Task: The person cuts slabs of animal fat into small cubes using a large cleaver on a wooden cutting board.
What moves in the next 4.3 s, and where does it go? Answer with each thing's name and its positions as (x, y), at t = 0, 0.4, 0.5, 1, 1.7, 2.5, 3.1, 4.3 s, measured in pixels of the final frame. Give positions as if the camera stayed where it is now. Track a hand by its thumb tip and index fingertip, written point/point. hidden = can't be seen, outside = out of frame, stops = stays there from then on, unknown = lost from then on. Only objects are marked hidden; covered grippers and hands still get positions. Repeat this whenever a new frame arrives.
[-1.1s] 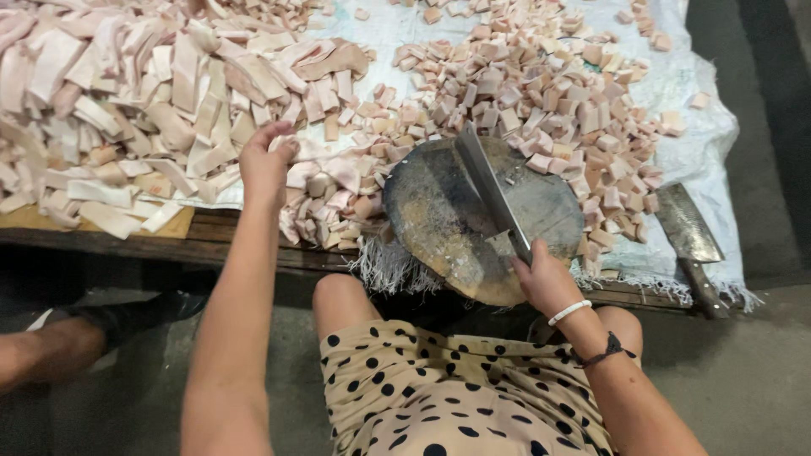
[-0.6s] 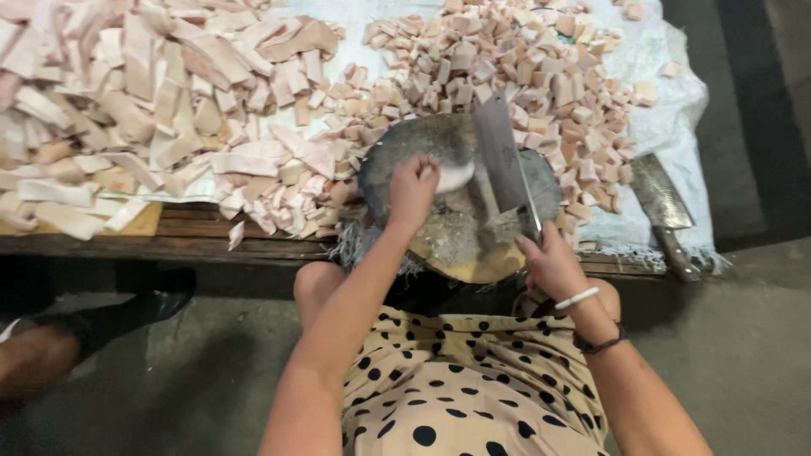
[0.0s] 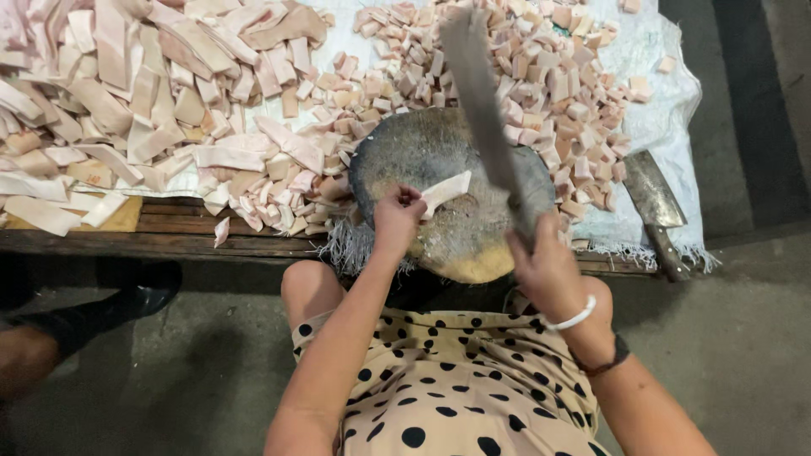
large steel cleaver: (484, 120) (479, 137) (481, 109) (455, 187) (476, 154) (457, 176) (456, 189) (486, 133)
short white strip of fat: (444, 191) (439, 188) (434, 187) (428, 193) (427, 189) (419, 199) (396, 201) (431, 185)
left hand: (421, 201)/(417, 196) (420, 202)/(415, 198) (417, 201)/(413, 197) (410, 206)/(405, 204) (409, 203)/(404, 201) (402, 212)/(398, 209) (384, 212)/(380, 209) (411, 185)/(408, 183)
right hand: (508, 238)/(529, 230) (507, 234)/(528, 228) (512, 226)/(534, 218) (486, 257)/(506, 252) (498, 233)/(520, 234) (487, 250)/(505, 254) (499, 259)/(519, 259) (510, 228)/(530, 225)

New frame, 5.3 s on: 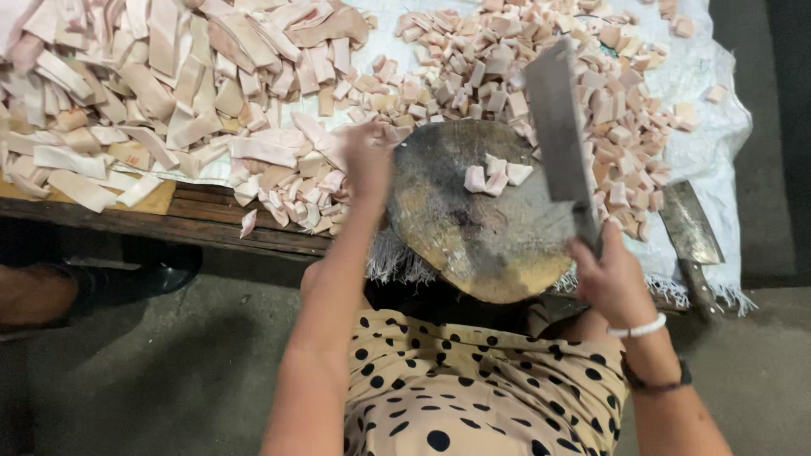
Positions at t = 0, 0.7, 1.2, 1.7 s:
large steel cleaver: (563, 137) (505, 181) (540, 164) (530, 179)
long pinkish strip of fat: (319, 138) (334, 142) (475, 201) (453, 207)
left hand: (383, 146)/(378, 133) (340, 141)/(327, 128) (448, 209)/(448, 194) (425, 222)/(426, 209)
right hand: (569, 246)/(586, 247) (531, 259)/(547, 261) (551, 257)/(567, 261) (555, 267)/(570, 264)

